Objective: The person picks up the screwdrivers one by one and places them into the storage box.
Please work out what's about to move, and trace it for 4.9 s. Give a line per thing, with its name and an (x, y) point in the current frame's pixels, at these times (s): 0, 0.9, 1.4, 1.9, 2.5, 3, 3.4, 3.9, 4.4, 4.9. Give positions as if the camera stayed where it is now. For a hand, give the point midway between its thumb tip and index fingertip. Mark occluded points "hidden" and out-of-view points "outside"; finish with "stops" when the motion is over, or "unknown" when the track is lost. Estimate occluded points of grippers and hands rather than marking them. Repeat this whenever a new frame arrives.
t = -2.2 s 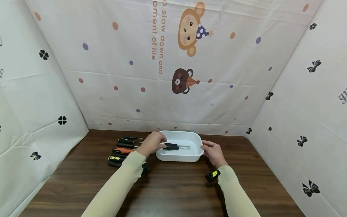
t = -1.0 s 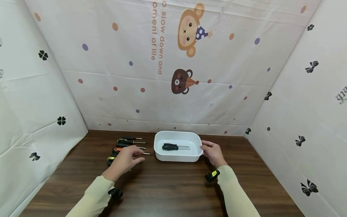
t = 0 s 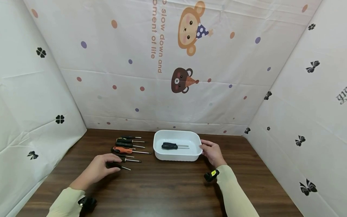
slim dark green screwdriver: (119, 166) (118, 166) (119, 166) (121, 164) (123, 166) (125, 164) (131, 160) (140, 153) (144, 149) (153, 145)
left hand: (120, 167) (112, 166) (113, 166) (113, 168) (114, 170) (117, 167) (123, 162) (130, 155) (136, 151) (145, 146)

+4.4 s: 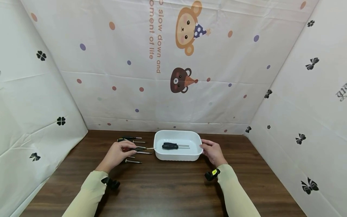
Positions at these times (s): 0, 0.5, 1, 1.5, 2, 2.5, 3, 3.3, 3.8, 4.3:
slim dark green screwdriver: (141, 149) (149, 144) (157, 143) (162, 143) (167, 143) (170, 145) (171, 148) (171, 148) (172, 150) (172, 151)
left hand: (136, 151) (145, 146) (152, 144) (157, 143) (163, 143) (168, 145) (170, 147) (170, 148) (169, 151) (168, 151)

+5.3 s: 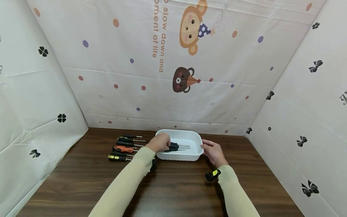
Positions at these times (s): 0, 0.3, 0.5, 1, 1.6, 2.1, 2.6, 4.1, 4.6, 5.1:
left hand: (166, 149) (169, 149) (169, 147) (164, 146) (158, 148) (149, 152) (140, 155) (117, 159) (116, 159) (116, 162)

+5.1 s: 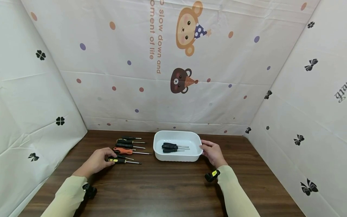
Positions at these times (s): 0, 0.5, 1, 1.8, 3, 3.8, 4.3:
black and yellow screwdriver: (123, 161) (123, 161) (124, 161) (131, 155) (149, 144) (161, 140) (168, 138)
left hand: (115, 163) (114, 164) (117, 163) (124, 156) (142, 145) (155, 141) (162, 139)

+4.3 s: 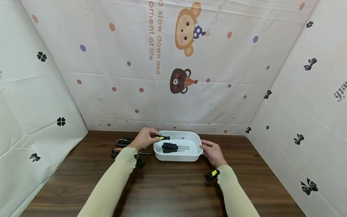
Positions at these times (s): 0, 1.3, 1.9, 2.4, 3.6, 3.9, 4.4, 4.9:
black and yellow screwdriver: (168, 138) (176, 139) stops
left hand: (162, 139) (172, 139) (171, 142) (171, 142) (171, 141) stops

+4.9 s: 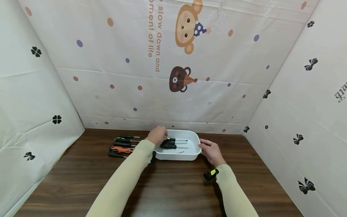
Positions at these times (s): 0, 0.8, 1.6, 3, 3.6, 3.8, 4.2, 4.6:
left hand: (167, 139) (162, 139) (147, 146) (117, 156) stops

